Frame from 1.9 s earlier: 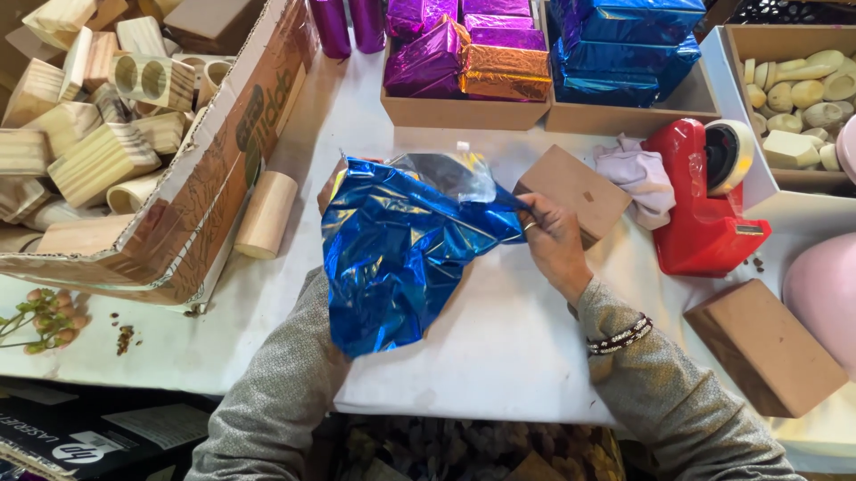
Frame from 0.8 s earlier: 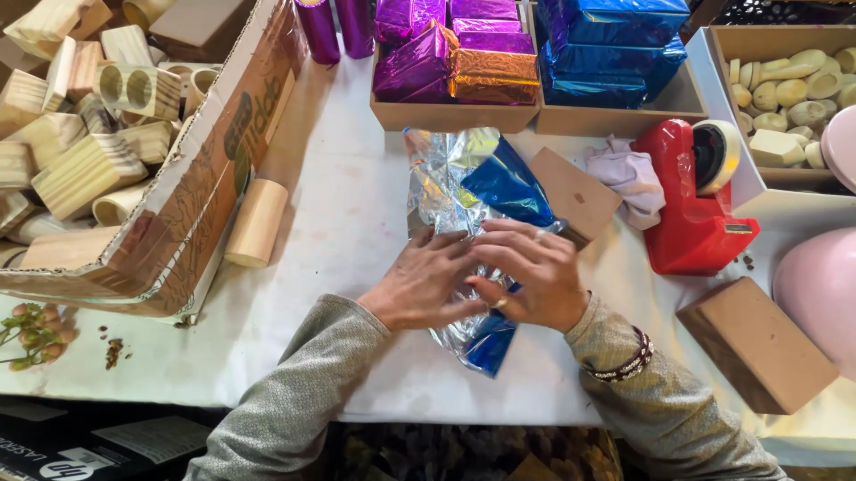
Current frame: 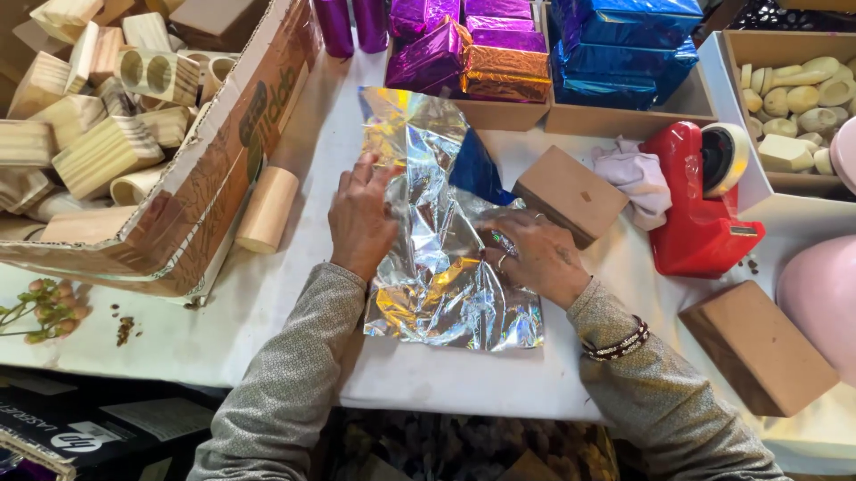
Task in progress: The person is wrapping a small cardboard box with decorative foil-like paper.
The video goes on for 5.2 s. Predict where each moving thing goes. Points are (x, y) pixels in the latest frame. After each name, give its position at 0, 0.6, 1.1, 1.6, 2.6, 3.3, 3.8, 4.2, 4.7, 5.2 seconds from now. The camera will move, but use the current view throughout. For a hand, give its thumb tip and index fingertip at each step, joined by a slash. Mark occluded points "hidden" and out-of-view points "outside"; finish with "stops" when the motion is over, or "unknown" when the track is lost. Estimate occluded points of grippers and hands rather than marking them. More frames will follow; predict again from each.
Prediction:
blue and silver foil wrapping sheet: (441, 230) (445, 233) (436, 218) (427, 214) (433, 216) (437, 220) (442, 219) (447, 221) (453, 232) (448, 215)
small brown cardboard box: (571, 195) (570, 186) (597, 183) (599, 193) (599, 193) (599, 193) (598, 183) (600, 182) (493, 217) (477, 242)
left hand: (384, 209)/(394, 169) (462, 277)/(461, 219) (455, 265)/(477, 231) (448, 281)/(490, 262) (421, 311)/(416, 247) (468, 272)/(468, 223) (471, 281)/(467, 225) (473, 283)/(473, 228) (424, 202)/(437, 177) (458, 249)/(444, 187)
right hand: (486, 257)/(482, 226) (529, 204)/(545, 176) (566, 200)/(600, 156) (496, 250)/(490, 259) (477, 285)/(471, 224) (479, 304)/(471, 225) (544, 198)/(563, 165) (568, 209)/(606, 154) (486, 253)/(499, 191) (493, 290)/(484, 210)

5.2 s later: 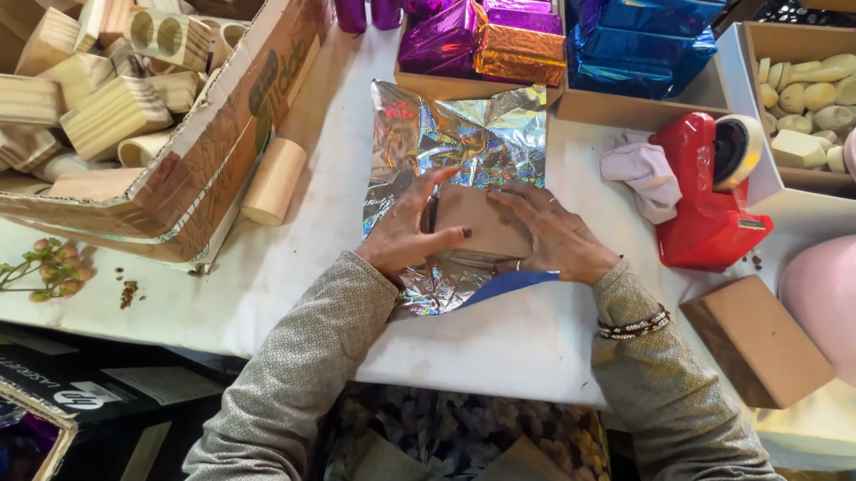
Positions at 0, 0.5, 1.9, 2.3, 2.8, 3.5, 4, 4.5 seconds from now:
blue and silver foil wrapping sheet: (457, 198) (457, 198) (447, 208) (470, 215) (488, 238) (490, 205) stops
small brown cardboard box: (484, 223) (481, 215) (494, 187) (473, 223) (491, 242) (486, 228) hidden hidden
left hand: (465, 231)/(454, 169) (457, 252)/(465, 183) (487, 267)/(478, 239) (502, 354)/(525, 313) (495, 415)/(550, 355) (473, 251)/(511, 229) (467, 246)/(455, 187) (460, 213)/(451, 204)
right hand: (497, 275)/(492, 194) (498, 252)/(497, 201) (516, 205)/(526, 172) (513, 201)/(505, 188) (522, 221)/(524, 228) (558, 237)/(528, 223) (563, 215)/(559, 208) (561, 212)/(557, 209)

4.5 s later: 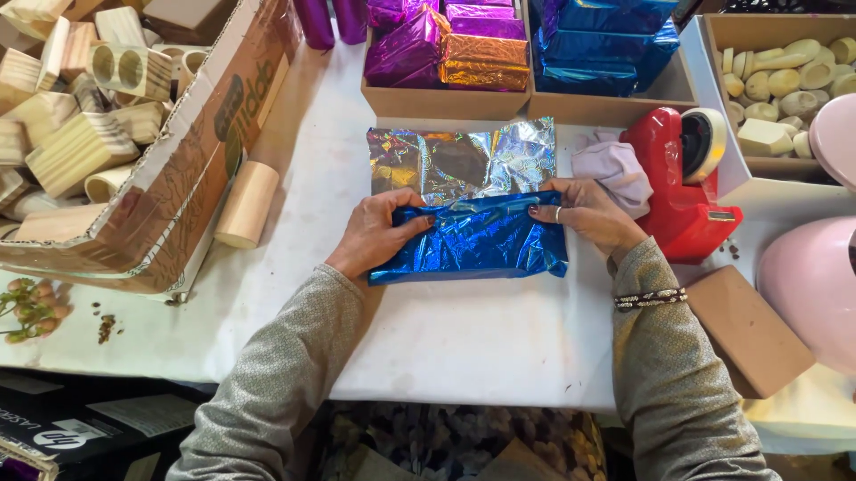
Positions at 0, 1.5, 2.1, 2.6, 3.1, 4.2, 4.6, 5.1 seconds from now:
left hand: (432, 222)/(423, 213) (456, 241)/(458, 204) (456, 246)/(459, 192) (451, 235)/(441, 210) (445, 220)/(442, 215) (463, 213)/(459, 215) (442, 185)/(446, 190) (466, 221)/(463, 213)
right hand: (533, 214)/(529, 210) (534, 211)/(527, 208) (489, 212)/(493, 172) (489, 248)/(493, 197) (499, 212)/(497, 215) (486, 223)/(491, 215) stops

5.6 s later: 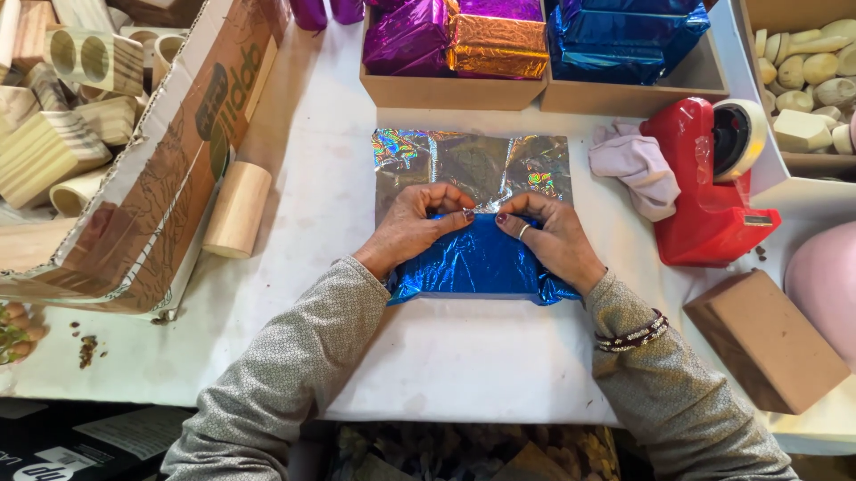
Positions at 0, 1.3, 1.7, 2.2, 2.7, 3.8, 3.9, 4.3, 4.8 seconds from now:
blue and silver foil wrapping sheet: (476, 222) (476, 233) (472, 236) (479, 308) (457, 306) (433, 261) (436, 257) (436, 273) (438, 278)
small brown cardboard box: hidden hidden hidden hidden (447, 299) (435, 271) (440, 267) (453, 270) (450, 270)
left hand: (470, 222)/(471, 209) (485, 257)/(475, 211) (460, 354)/(442, 328) (424, 282)/(399, 266) (424, 277)/(419, 230) (390, 297)/(399, 272) (402, 279)/(411, 259) (443, 347)/(447, 313) (460, 380)/(469, 340)
right hand: (499, 223)/(499, 223) (502, 243)/(497, 229) (496, 243)/(497, 230) (468, 297)/(466, 294) (486, 282)/(478, 254) (489, 268)/(482, 258) (485, 265)/(484, 257) (491, 270)/(486, 260) (497, 274)/(482, 257)

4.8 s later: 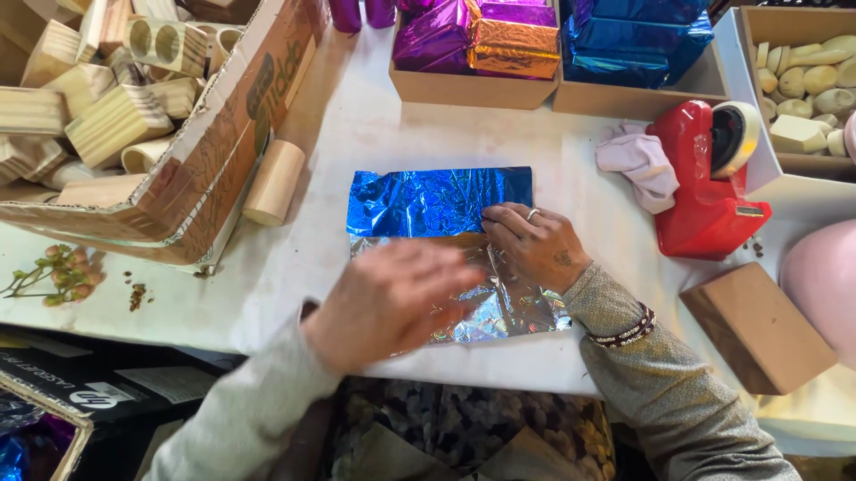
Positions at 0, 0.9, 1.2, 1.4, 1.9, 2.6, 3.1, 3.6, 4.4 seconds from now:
blue and silver foil wrapping sheet: (448, 243) (455, 233) (457, 234) (452, 237) (452, 238) (456, 242) (465, 228) (464, 227) (436, 209)
small brown cardboard box: (459, 237) (478, 218) (470, 223) (468, 223) (470, 223) (472, 222) (479, 216) (481, 216) (470, 212)
left hand: (461, 313)/(470, 277) (458, 231)/(463, 210) (451, 228)/(459, 207) (447, 228)/(453, 218) (454, 231)/(449, 222) (450, 227)/(452, 212) (450, 226)/(456, 208) (451, 227)/(460, 210) (447, 225)/(449, 203)
right hand: (502, 242)/(489, 225) (519, 215)/(511, 201) (493, 238)/(487, 211) (503, 234)/(489, 213) (498, 229)/(496, 219) (505, 214)/(508, 206) (593, 207)/(604, 196) (736, 202)/(735, 184) (503, 253)/(497, 240)

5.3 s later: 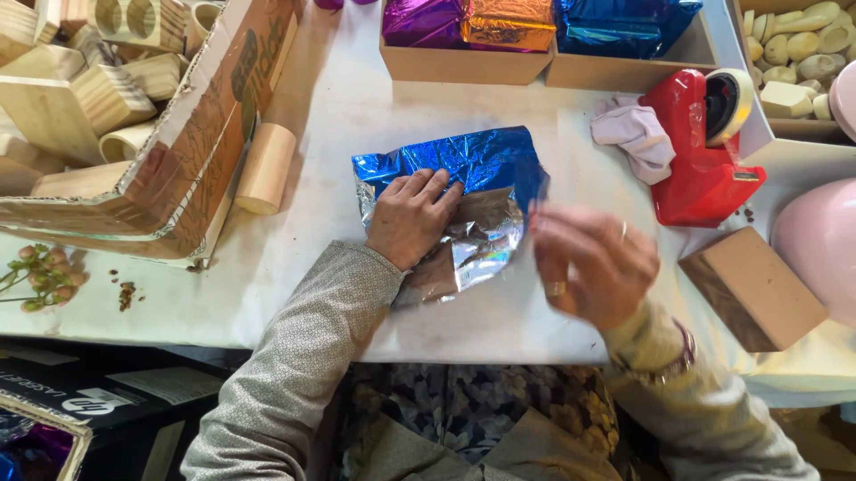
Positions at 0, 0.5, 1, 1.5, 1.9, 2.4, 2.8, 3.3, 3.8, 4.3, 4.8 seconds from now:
blue and silver foil wrapping sheet: (452, 207) (446, 224) (447, 214) (438, 223) (448, 214) (460, 219) (457, 220) (456, 221) (459, 218) (455, 216) (467, 219)
small brown cardboard box: (479, 198) (460, 202) (442, 206) (444, 203) (464, 201) (480, 196) (480, 196) (471, 195) (481, 197) stops
left hand: (450, 204)/(455, 185) (450, 208)/(454, 183) (388, 184)/(379, 121) (309, 159)/(309, 156) (457, 220)/(450, 193) (454, 208)/(455, 189) (453, 208)/(457, 186) (452, 208)/(456, 188) (450, 217)/(463, 188) (450, 224)/(473, 184) (451, 210)/(476, 185)
right hand: (533, 236)/(533, 226) (469, 202)/(456, 164) (469, 217)/(460, 166) (469, 215)/(461, 166) (477, 217)/(463, 164) (522, 173)/(542, 116) (566, 168)/(537, 136) (496, 190)/(487, 162) (513, 197)/(511, 190) (512, 210)/(511, 198) (565, 296)/(568, 279)

